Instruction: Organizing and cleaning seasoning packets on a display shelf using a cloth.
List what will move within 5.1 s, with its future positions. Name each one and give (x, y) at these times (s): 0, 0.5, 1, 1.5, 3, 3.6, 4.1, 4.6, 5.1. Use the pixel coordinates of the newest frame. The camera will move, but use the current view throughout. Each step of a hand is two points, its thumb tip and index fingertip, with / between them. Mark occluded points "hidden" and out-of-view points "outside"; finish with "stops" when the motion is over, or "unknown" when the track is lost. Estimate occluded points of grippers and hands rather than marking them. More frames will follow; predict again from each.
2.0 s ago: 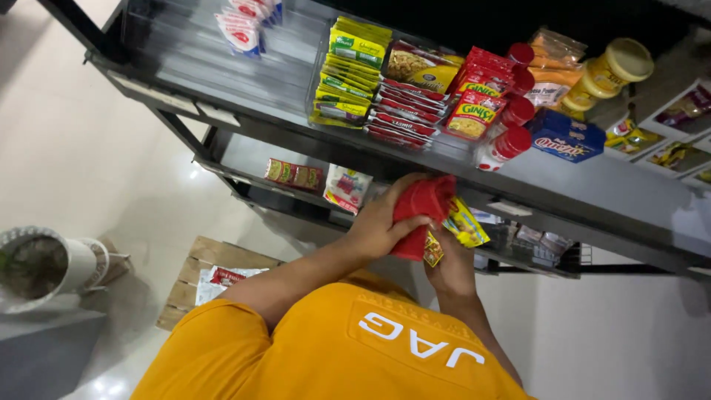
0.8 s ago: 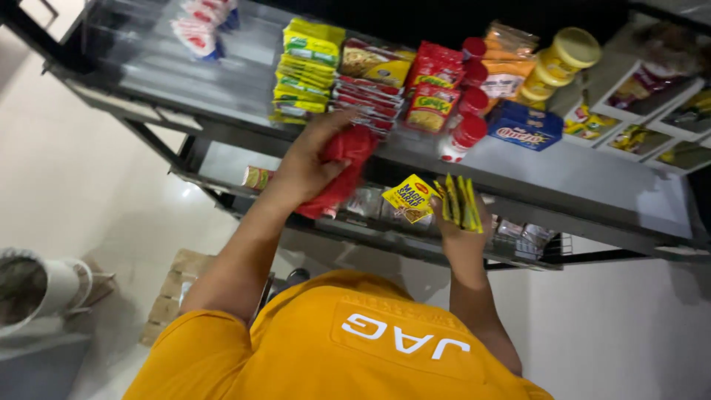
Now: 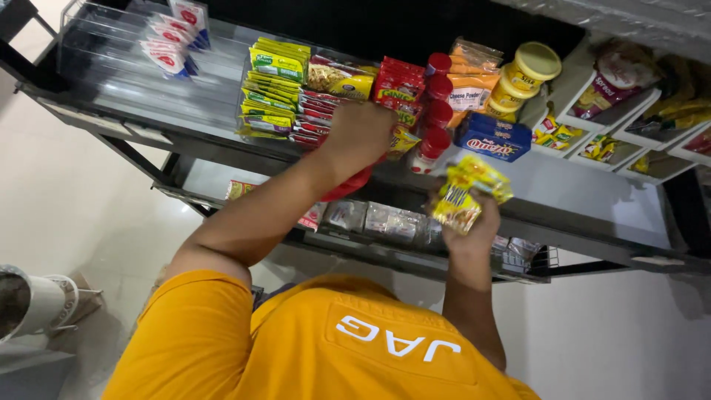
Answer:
red cloth: (349, 183) (344, 179) (416, 213) (358, 176) (302, 207) (329, 218) (326, 175) (362, 194) (389, 211)
bunch of yellow Magic Sarap packets: (469, 191) (410, 218) (408, 220) (407, 221) (412, 151) (398, 144) (394, 195) (407, 202) (406, 205)
left hand: (387, 129)/(383, 132) (373, 118)/(367, 124) (409, 262)/(431, 204) (372, 176)/(365, 168) (364, 187)/(338, 187) (373, 191)/(369, 171) (305, 174)/(312, 128) (372, 193)/(366, 163) (394, 235)/(404, 189)
right hand: (470, 190)/(461, 174) (408, 190)/(390, 199) (412, 206)/(396, 204) (398, 237)/(409, 222) (418, 153)/(426, 138) (393, 141)/(408, 127) (399, 178)/(385, 175) (373, 230)/(380, 206) (379, 199)/(379, 190)

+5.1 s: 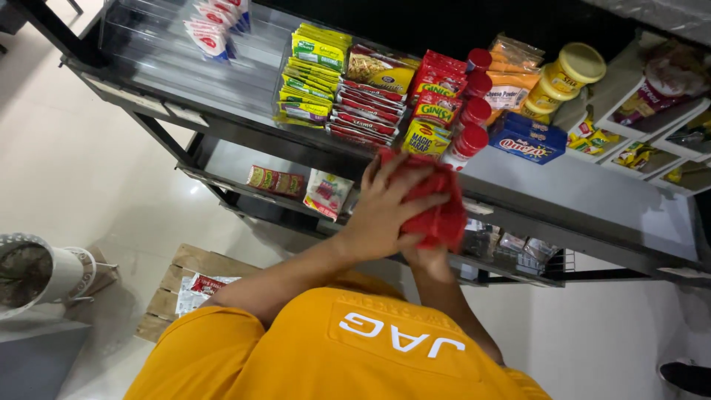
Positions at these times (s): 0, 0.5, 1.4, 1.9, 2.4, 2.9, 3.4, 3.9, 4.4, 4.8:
red cloth: (431, 206) (377, 179) (344, 170) (336, 168) (415, 187) (377, 187) (364, 192) (342, 179) (349, 184) (349, 188)
bunch of yellow Magic Sarap packets: (436, 199) (437, 203) (438, 133) (477, 137) (453, 167) (428, 197) (410, 204) (441, 146) (440, 153) (429, 162)
left hand: (434, 230)/(448, 184) (392, 189)/(380, 146) (361, 166)/(349, 145) (343, 153)/(325, 132) (425, 241)/(438, 183) (380, 199)/(378, 177) (379, 187)/(367, 174) (355, 169)/(344, 155) (369, 182)/(357, 167) (369, 186)/(358, 168)
right hand: (411, 191)/(411, 183) (427, 213)/(431, 195) (441, 135)/(451, 124) (451, 132)/(467, 120) (431, 184)/(408, 188) (413, 189)/(418, 186) (396, 206)/(412, 194) (452, 146)/(452, 142) (445, 150)/(445, 148) (435, 160)/(433, 158)

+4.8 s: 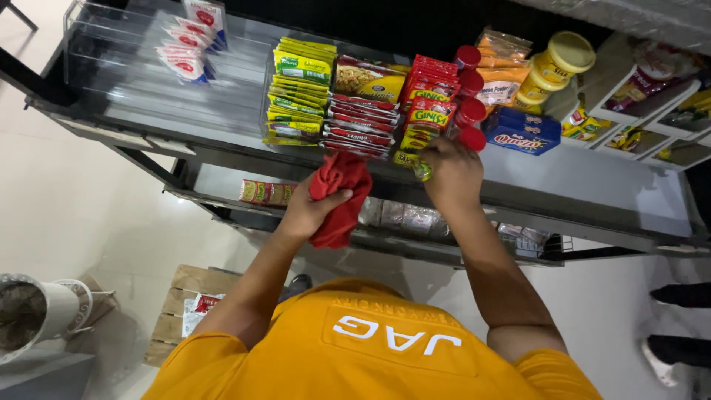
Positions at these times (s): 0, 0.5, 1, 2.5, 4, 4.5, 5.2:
red cloth: (339, 198) (315, 167) (385, 181) (337, 192) (361, 218) (366, 224) (356, 226)
bunch of yellow Magic Sarap packets: (418, 162) (424, 182) (401, 215) (413, 146) (409, 141) (411, 139) (403, 137)
left hand: (359, 195)/(347, 176) (327, 201)/(309, 146) (398, 200)/(386, 152) (354, 200)/(338, 169) (368, 240)/(366, 207) (373, 242)/(373, 213) (360, 246)/(363, 213)
right hand: (423, 160)/(421, 158) (433, 178)/(428, 170) (413, 209)/(384, 228) (422, 157)/(422, 154) (427, 148)/(429, 146) (427, 148)/(428, 150) (415, 147)/(412, 153)

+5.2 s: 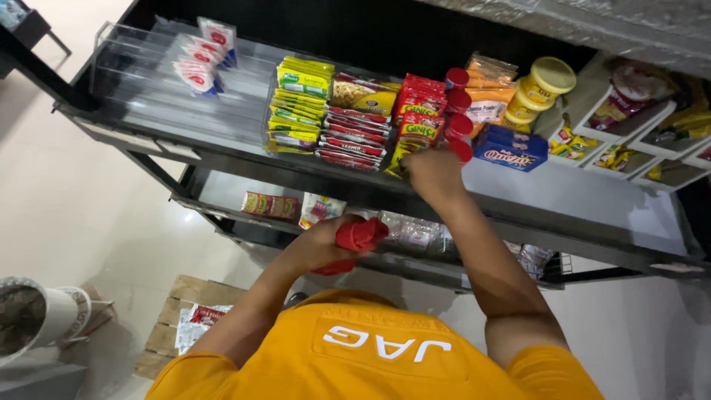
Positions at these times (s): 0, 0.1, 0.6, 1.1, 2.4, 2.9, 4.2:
red cloth: (357, 239) (356, 239) (362, 239) (364, 241) (357, 239) (353, 229) (281, 121)
bunch of yellow Magic Sarap packets: (404, 156) (404, 155) (414, 158) (413, 158) (410, 157) (411, 154) (429, 148)
yellow Magic Sarap packet: hidden hidden hidden hidden (402, 167) (402, 167) (423, 161)
left hand: (359, 259)/(363, 227) (359, 260)/(362, 229) (364, 259)/(366, 228) (363, 259)/(366, 228) (362, 257)/(363, 228) (362, 244)/(360, 218) (412, 158)/(411, 152)
right hand: (416, 165)/(413, 172) (412, 164)/(411, 171) (440, 169)/(435, 165) (436, 168)/(435, 172) (428, 163)/(428, 162) (426, 150)/(427, 143) (423, 169)/(434, 165)

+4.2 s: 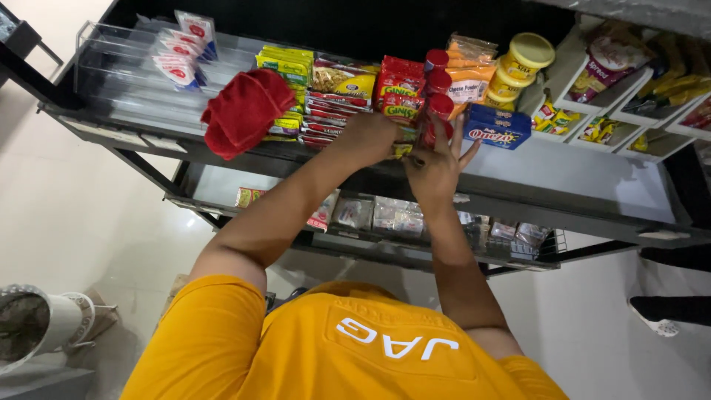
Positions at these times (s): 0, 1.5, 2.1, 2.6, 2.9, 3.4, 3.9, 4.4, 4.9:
bunch of yellow Magic Sarap packets: (405, 138) (390, 147) stops
yellow Magic Sarap packet: (401, 151) (380, 174) (376, 189) (389, 198) (397, 220) (372, 247) (367, 242) (376, 254) (388, 234)
left hand: (390, 149)/(389, 143) (363, 193)/(384, 164) (386, 194)/(384, 178) (379, 182)/(368, 148) (337, 181)/(349, 172) (379, 241)/(377, 230) (373, 236)/(366, 230) (378, 242)/(373, 234) (387, 235)/(381, 228)
right hand: (402, 159)/(411, 154) (398, 174)/(407, 166) (395, 192)/(403, 183) (413, 194)/(417, 188) (419, 214)/(417, 211) (385, 243)/(389, 238) (390, 239)/(393, 237) (389, 233)/(400, 233) (398, 237)/(408, 231)

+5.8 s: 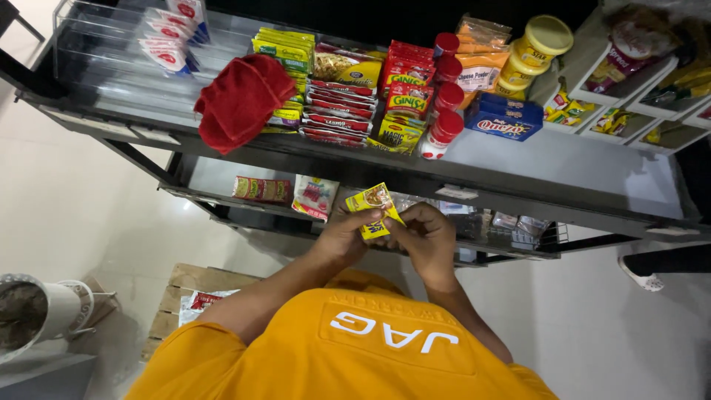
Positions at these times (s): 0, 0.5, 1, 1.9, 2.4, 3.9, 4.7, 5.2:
yellow Magic Sarap packet: (374, 210) (380, 123) (407, 138) (406, 143) (403, 139) (409, 141) (400, 146) (400, 146)
left hand: (380, 216)/(379, 202) (386, 143)/(379, 124) (396, 141)/(399, 135) (408, 136)/(405, 139) (396, 125)/(389, 129) (394, 141)/(394, 133) (374, 115)/(381, 99) (268, 125)/(243, 80)
right hand: (387, 224)/(400, 227) (410, 201)/(416, 199) (417, 200)/(421, 200) (426, 188)/(428, 187) (428, 174)/(432, 175) (417, 150)/(421, 148) (435, 132)/(439, 124) (344, 182)/(335, 180)

